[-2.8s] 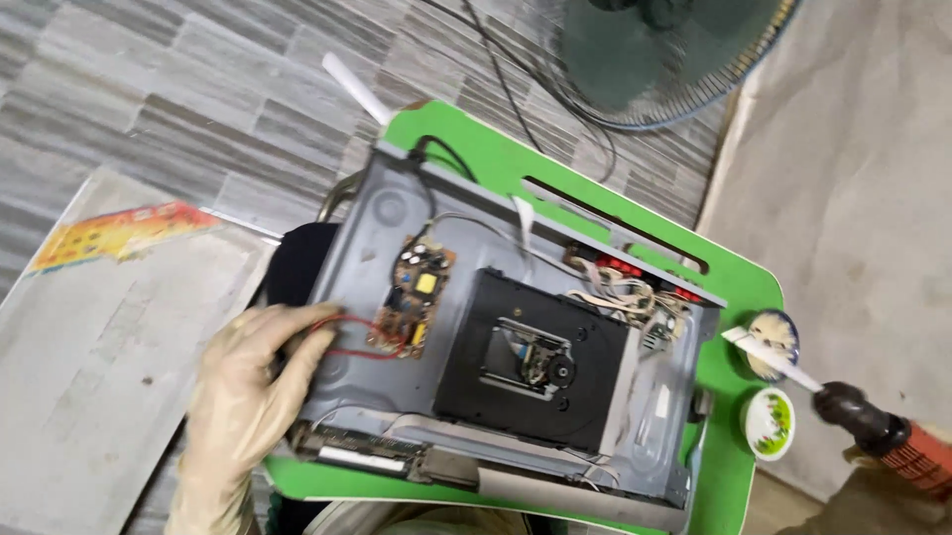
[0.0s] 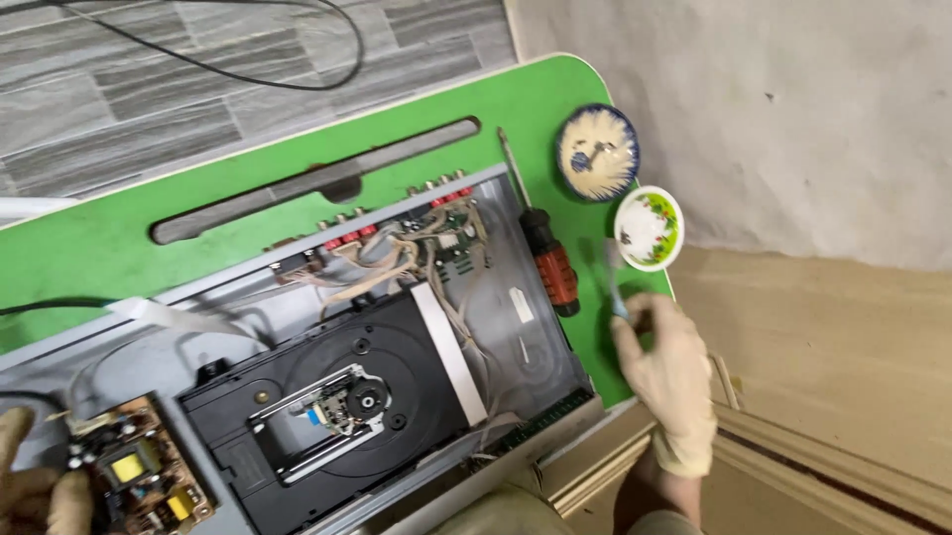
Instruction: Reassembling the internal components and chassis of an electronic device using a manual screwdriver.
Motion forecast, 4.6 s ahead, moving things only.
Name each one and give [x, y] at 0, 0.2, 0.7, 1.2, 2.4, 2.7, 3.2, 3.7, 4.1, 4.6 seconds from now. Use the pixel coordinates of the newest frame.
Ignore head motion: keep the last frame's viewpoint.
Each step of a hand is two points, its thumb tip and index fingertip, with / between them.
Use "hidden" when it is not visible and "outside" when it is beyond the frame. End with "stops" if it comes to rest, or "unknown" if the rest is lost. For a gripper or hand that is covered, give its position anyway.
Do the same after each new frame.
open gray DVD player chassis: hidden hidden [272, 409] [273, 434] [229, 430] [175, 434] [213, 369] [292, 349] [265, 350] [273, 381]
gray-blue toothbrush: [617, 302] [644, 280] [584, 222] [428, 148] [408, 283] [414, 379] [422, 526] [426, 520] [406, 522] outside
right hand: [613, 323]/[625, 312] [636, 311]/[638, 291] [563, 251]/[553, 234] [427, 198]/[419, 166] [390, 340]/[409, 319] [414, 534]/[381, 461] outside/[389, 493] outside/[387, 499] outside outside

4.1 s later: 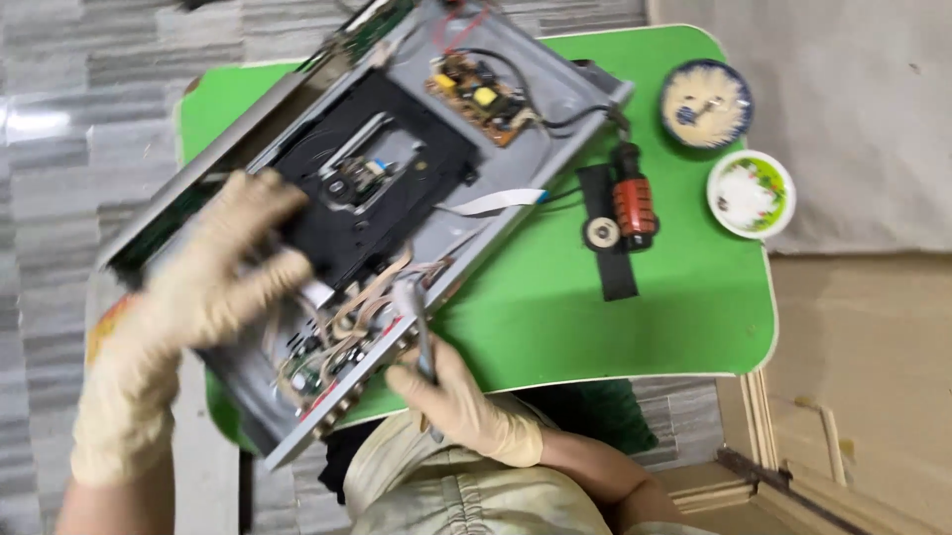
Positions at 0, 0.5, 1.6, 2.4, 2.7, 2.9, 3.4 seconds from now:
open gray DVD player chassis: [364, 201] [363, 204] [355, 212] [333, 216] [330, 221] [341, 220] [351, 228]
red and black screwdriver: [628, 168] [628, 168] [628, 168] [628, 168] [628, 168] [628, 168] [715, 241]
gray-blue toothbrush: [424, 349] [394, 373] [363, 406] [470, 353] [510, 345] stops
left hand: [301, 269]/[301, 192] [297, 446]/[244, 384] [268, 462]/[221, 425] [286, 451]/[229, 410] [295, 443]/[243, 403] [317, 448]/[246, 425] [324, 455]/[268, 433]
right hand: [393, 375]/[407, 373] [395, 365]/[375, 372] [385, 407]/[384, 381] [468, 353]/[467, 338] [565, 290]/[587, 261] [600, 243]/[686, 193] [781, 301]/[788, 280]

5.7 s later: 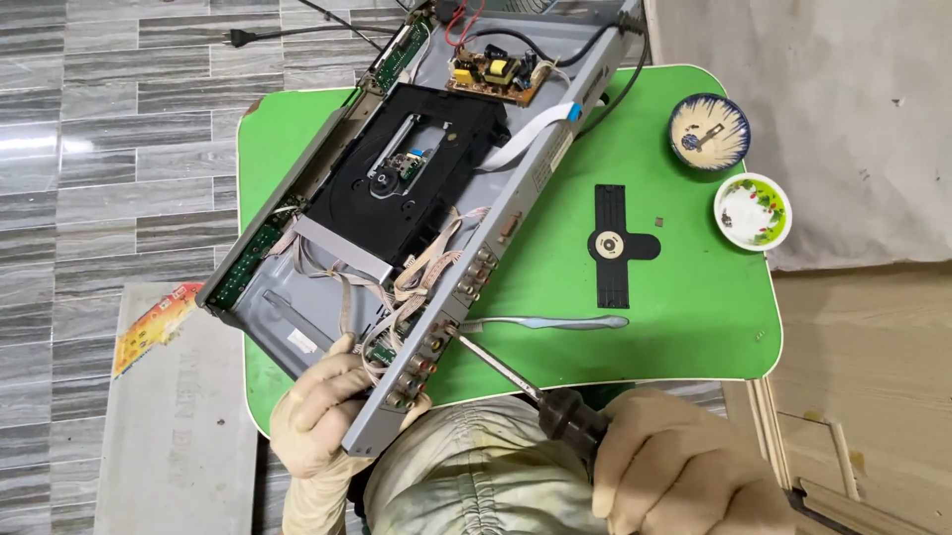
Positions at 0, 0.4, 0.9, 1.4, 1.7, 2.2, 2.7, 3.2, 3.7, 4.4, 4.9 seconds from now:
open gray DVD player chassis: [409, 208] [388, 197] [376, 206] [394, 239] [387, 240] [389, 240] [374, 245] [403, 248] [379, 255] stops
red and black screwdriver: [573, 421] [550, 382] [642, 173] [682, 172] [662, 189] [657, 184] [753, 316] [645, 387] [616, 382] [606, 387] [510, 429]
left hand: [363, 397]/[362, 379] [395, 383]/[333, 376] [371, 395]/[307, 365] [312, 457]/[226, 406] [184, 521]/[286, 362] [247, 441]/[246, 356] [322, 413]/[252, 357] [345, 404]/[309, 354] [322, 399]/[261, 372] [324, 402]/[261, 383] [325, 410]/[264, 385]
right hand: [755, 526]/[724, 523] [757, 509]/[695, 475] [550, 190]/[512, 92] [570, 186]/[541, 129] [599, 192]/[558, 135] [586, 200]/[546, 140] [858, 310]/[798, 285] outside/[881, 468] [914, 491]/[841, 455] outside/[871, 517] outside

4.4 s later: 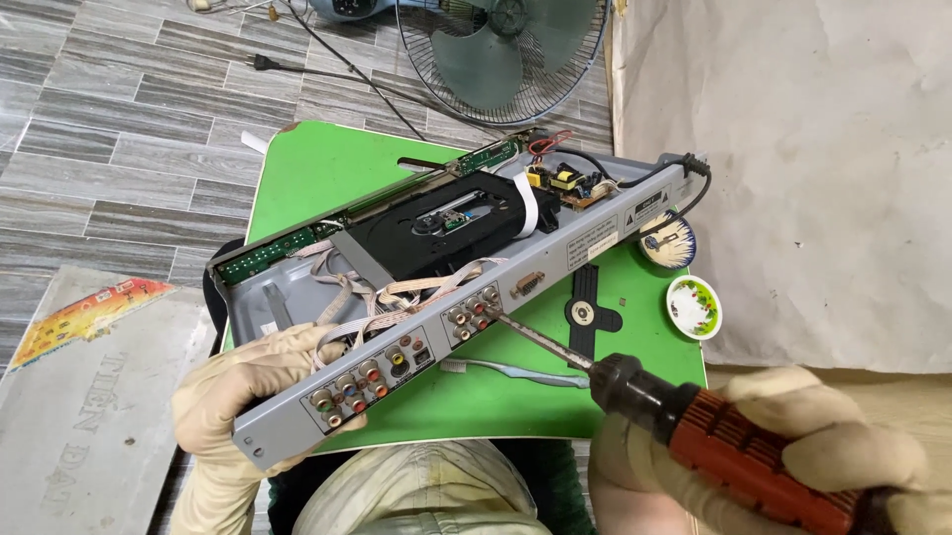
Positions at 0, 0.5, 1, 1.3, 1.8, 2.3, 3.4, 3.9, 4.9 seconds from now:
open gray DVD player chassis: [443, 275] [445, 274] [443, 265] [444, 266] [448, 264] [456, 252] [451, 244] [446, 249] [453, 253]
red and black screwdriver: [647, 398] [639, 388] [639, 384] [652, 368] [646, 362] [780, 314] [674, 330] [674, 334] [657, 358]
left hand: [367, 399]/[314, 370] [371, 405]/[320, 371] [372, 406]/[316, 378] [372, 410]/[315, 379] [372, 405]/[317, 386] [354, 401]/[294, 394] [355, 403]/[285, 399] [289, 404]/[286, 394] [366, 414]/[297, 403]
right hand: outside/[831, 502] [797, 507]/[818, 502] [820, 512]/[822, 520] [885, 496]/[842, 477] [944, 510]/[854, 488] outside/[919, 444] [738, 376]/[837, 354] [871, 396]/[819, 368] [715, 439]/[749, 356]

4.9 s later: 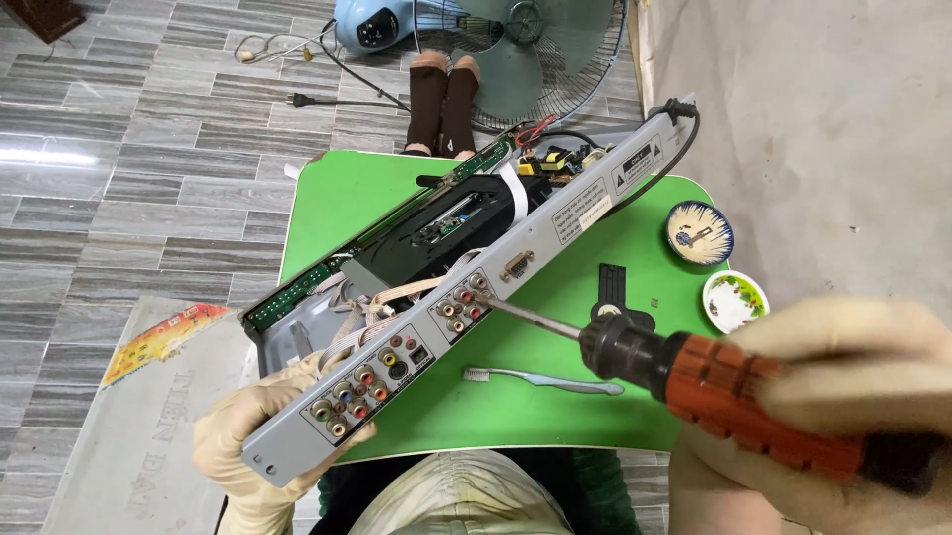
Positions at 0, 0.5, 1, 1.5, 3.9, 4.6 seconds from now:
open gray DVD player chassis: [454, 265] [451, 256] [436, 272] [423, 257] stops
red and black screwdriver: [647, 361] [600, 326] [544, 284] [547, 281] [764, 187] [615, 178]
left hand: [375, 423]/[310, 414] [318, 401]/[335, 363] [279, 395]/[327, 413] [258, 407]/[312, 368] [340, 436]/[304, 395] [339, 434]/[275, 422]

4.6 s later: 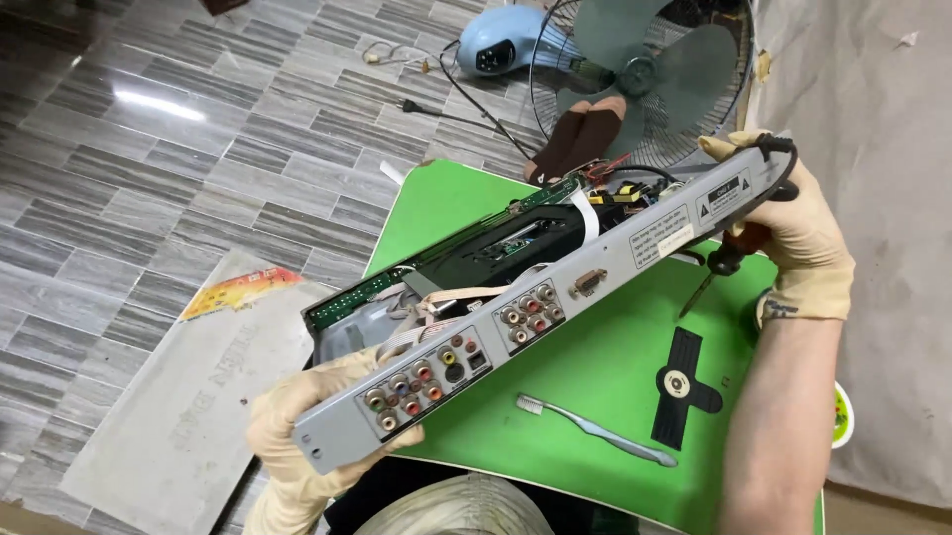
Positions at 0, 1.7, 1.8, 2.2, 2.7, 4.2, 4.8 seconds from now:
open gray DVD player chassis: [528, 282] [595, 271] [589, 275] [581, 282] stops
red and black screwdriver: [732, 253] hidden [878, 512] [772, 435] [765, 427] [710, 399] [692, 387]
left hand: [419, 434]/[365, 404] [451, 309]/[411, 249] [453, 309]/[412, 253] [457, 315]/[413, 266] [457, 319]/[416, 269] [460, 316]/[411, 280] [458, 317]/[407, 283]

